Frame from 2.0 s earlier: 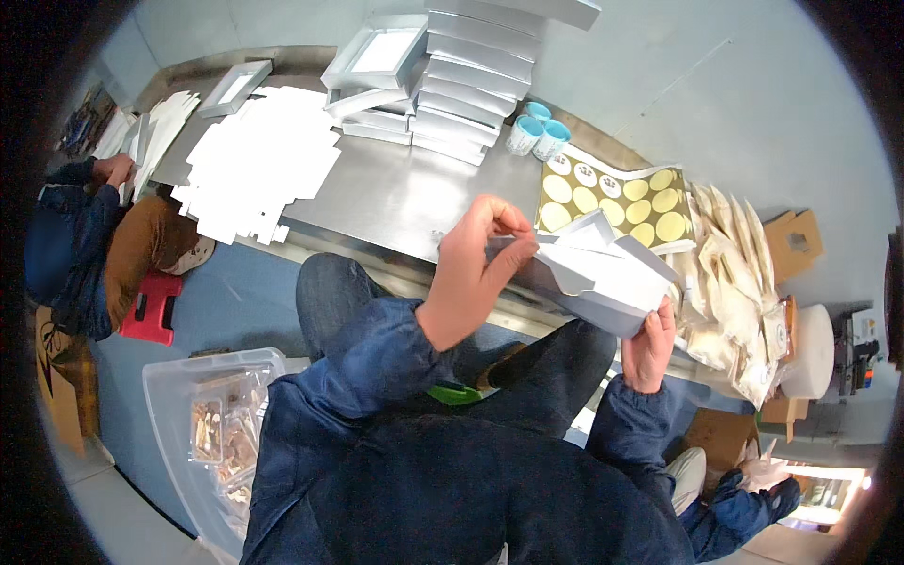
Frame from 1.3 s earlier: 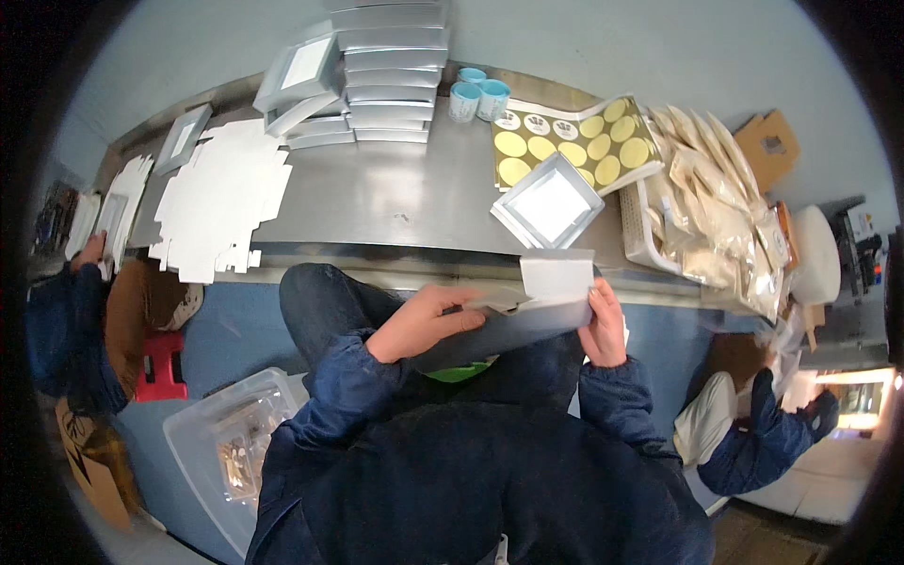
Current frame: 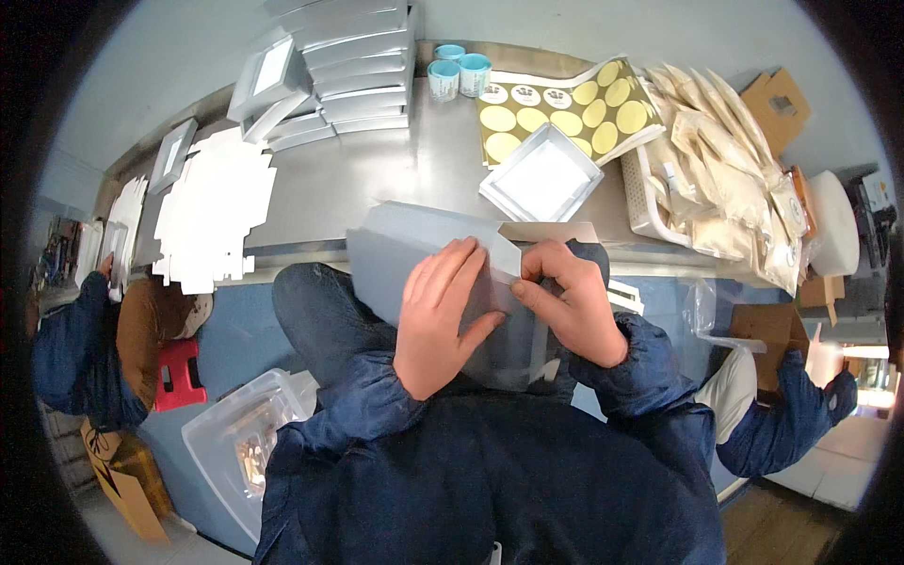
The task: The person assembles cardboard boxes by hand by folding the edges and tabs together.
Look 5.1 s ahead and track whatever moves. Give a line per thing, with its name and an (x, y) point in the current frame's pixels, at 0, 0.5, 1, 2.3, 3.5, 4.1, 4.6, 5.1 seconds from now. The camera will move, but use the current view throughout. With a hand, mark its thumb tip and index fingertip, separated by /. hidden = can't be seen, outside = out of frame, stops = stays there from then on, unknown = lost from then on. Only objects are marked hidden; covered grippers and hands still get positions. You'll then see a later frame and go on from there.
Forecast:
silver and white cardboard box blank: (459, 275) (449, 301) (441, 286) (464, 194) (411, 200) (397, 207) (398, 197) (396, 205)
left hand: (485, 311)/(479, 248) (483, 314)/(479, 270) (455, 319)/(450, 242) (396, 243)/(413, 229) (454, 224)/(467, 206) (418, 321)/(430, 279) (406, 273)/(409, 238) (403, 287)/(412, 276)
right hand: (515, 292)/(522, 278) (495, 305)/(482, 264) (484, 320)/(478, 306) (532, 231)/(526, 218) (465, 285)/(477, 236) (457, 282)/(450, 245) (443, 262)/(444, 251) (452, 279)/(437, 257)

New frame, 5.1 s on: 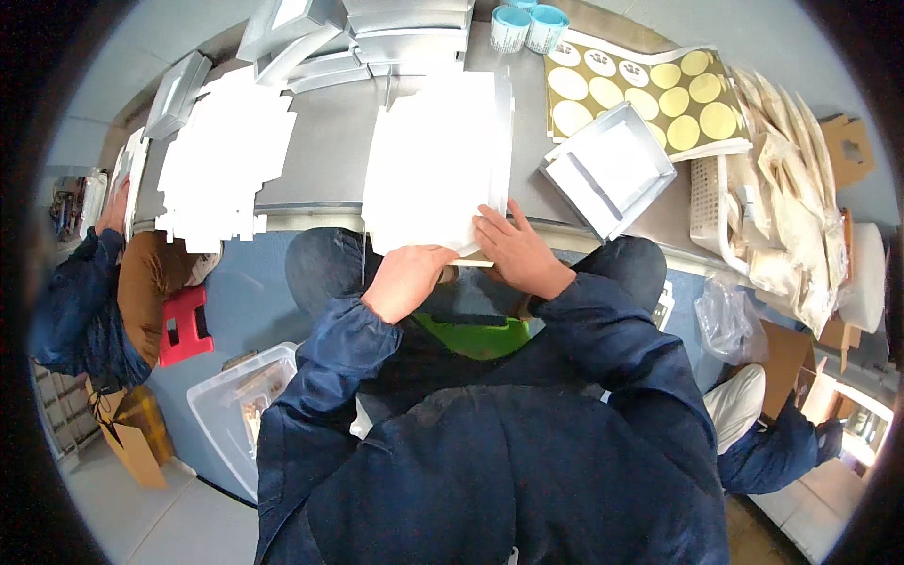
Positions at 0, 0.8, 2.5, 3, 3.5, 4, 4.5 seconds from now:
silver and white cardboard box blank: (439, 167) (438, 162) (462, 161) (523, 146) (572, 120) (576, 142) (498, 178)
left hand: (440, 266)/(451, 254) (357, 233)/(382, 213) (395, 238)/(396, 212) (464, 196)/(467, 159) (542, 156)/(534, 99) (510, 136)/(488, 83) (427, 198)/(399, 148)
right hand: (494, 258)/(481, 232) (513, 248)/(486, 238) (524, 243)/(507, 229) (584, 226)/(581, 225) (613, 218)/(603, 206) (607, 235)/(598, 229) (524, 293)/(519, 265)

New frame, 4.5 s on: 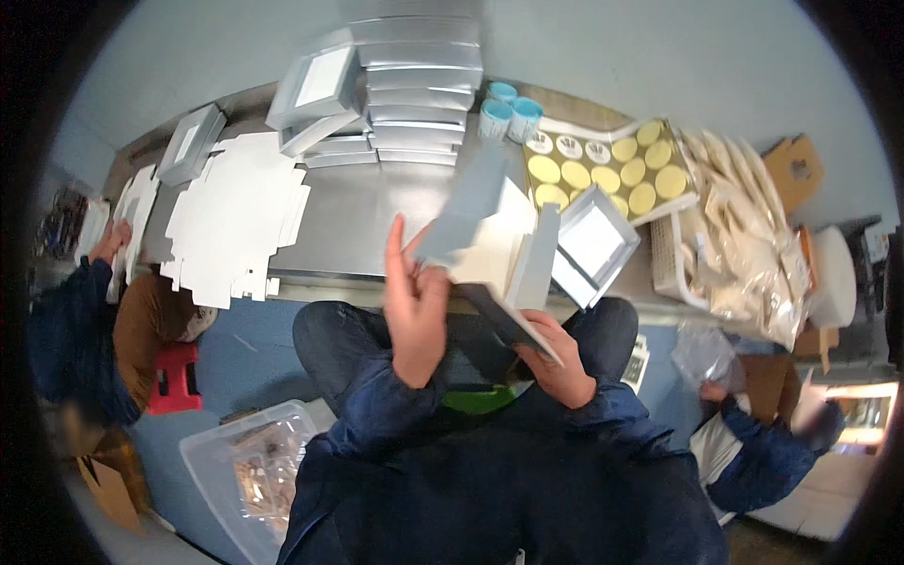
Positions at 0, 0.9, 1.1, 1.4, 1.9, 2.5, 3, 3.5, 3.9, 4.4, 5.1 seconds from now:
silver and white cardboard box blank: (492, 254) (401, 265) (384, 257) (385, 254) (449, 232) (461, 271) (439, 253) (441, 246) (449, 245) (471, 246) (486, 254)
left hand: (440, 270)/(417, 230) (344, 324)/(353, 313) (331, 314)/(342, 299) (329, 314)/(342, 299) (373, 285)/(357, 248) (402, 315)/(413, 267) (401, 279)/(369, 248) (381, 251)/(375, 238) (389, 257)/(376, 251) (409, 265)/(404, 240) (432, 291)/(425, 249)
right hand: (514, 348)/(509, 325) (458, 304)/(451, 244) (445, 293)/(431, 227) (447, 301)/(433, 261) (519, 286)/(513, 267) (532, 311)/(527, 295) (520, 311)/(517, 296) (498, 312)/(497, 303) (476, 318)/(471, 309) (514, 309)/(513, 301) (528, 317)/(527, 308)

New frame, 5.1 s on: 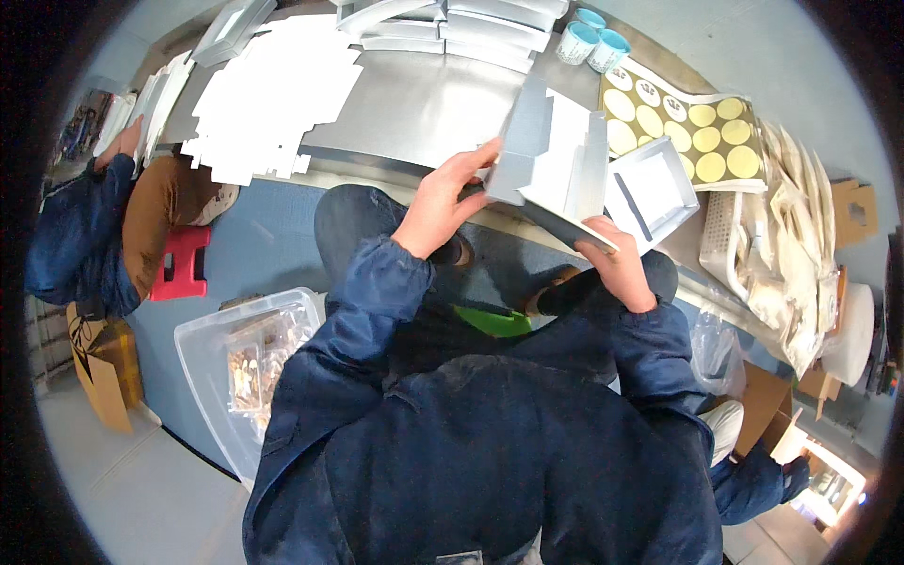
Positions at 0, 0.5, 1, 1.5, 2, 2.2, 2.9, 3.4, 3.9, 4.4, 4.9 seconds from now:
silver and white cardboard box blank: (554, 167) (559, 161) (554, 161) (553, 157) (545, 158) (542, 156) (543, 153) (541, 153) (539, 155) (534, 163) (535, 162)
left hand: (487, 190)/(490, 143) (496, 212)/(514, 195) (484, 224)/(507, 214) (483, 200)/(498, 197) (496, 217)/(507, 214) (499, 217)/(511, 216) (501, 212)/(502, 211) (494, 212)/(495, 208) (492, 212)/(495, 208) (491, 206)/(488, 207) (491, 199)/(490, 200)
right hand: (580, 246)/(581, 236) (594, 251)/(589, 240) (579, 260)/(566, 242) (571, 253)/(559, 238) (557, 251)/(548, 225) (558, 254)/(547, 226) (545, 241)/(550, 218) (540, 241)/(548, 227) (543, 241)/(541, 226) (554, 252)/(537, 233) (539, 224)/(544, 232)

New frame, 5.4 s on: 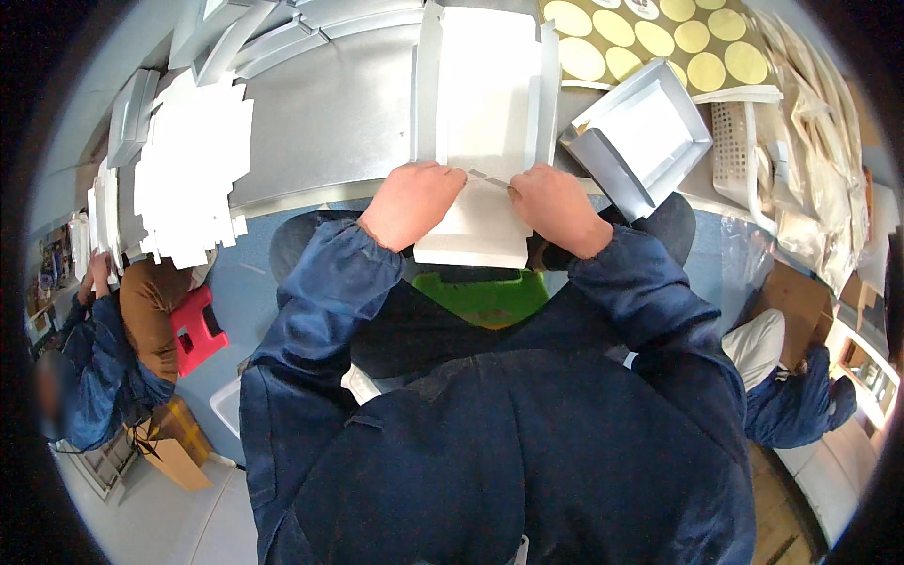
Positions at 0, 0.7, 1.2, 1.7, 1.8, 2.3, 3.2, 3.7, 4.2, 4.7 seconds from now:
silver and white cardboard box blank: (484, 124) (486, 123) (482, 123) (485, 113) (486, 112) (485, 89) (484, 90) (484, 90) (481, 80) (483, 96)
left hand: (445, 192)/(450, 185) (453, 190)/(451, 189) (450, 183)/(446, 178) (409, 203)/(423, 179) (410, 218)/(423, 192) (439, 182)/(440, 158) (450, 196)/(470, 165) (451, 182)/(458, 170) (455, 178)/(459, 171) (466, 196)/(465, 182)
right hand: (517, 191)/(523, 196) (513, 189)/(522, 196) (531, 213)/(514, 168) (544, 203)/(519, 170) (543, 202)/(521, 175) (528, 190)/(526, 151) (519, 193)/(508, 164) (522, 179)/(516, 169) (511, 172)/(515, 169) (515, 191)/(520, 184)

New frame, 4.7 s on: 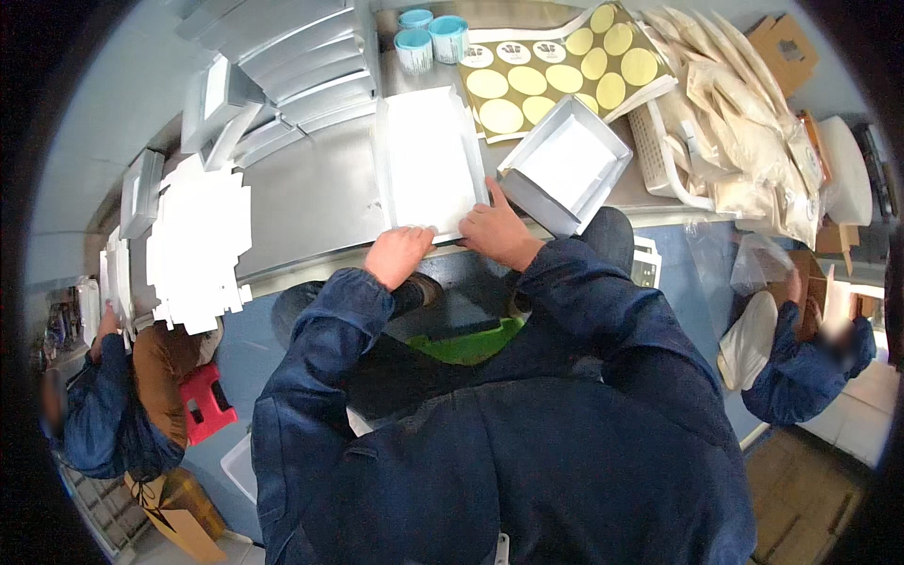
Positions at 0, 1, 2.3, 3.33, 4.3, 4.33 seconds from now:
assembled silver box tray with white interior: (565, 165) (554, 155) (528, 65) stops
left hand: (428, 250)/(425, 239) (469, 252)/(451, 231) (387, 260)/(386, 259) (383, 240)/(393, 226) (399, 240)/(408, 231) (399, 240)/(408, 231)
right hand: (469, 239)/(471, 232) (563, 210)/(563, 202) (450, 261)/(456, 260) (465, 235)/(455, 219) (481, 235)/(473, 225) (480, 235)/(472, 225)

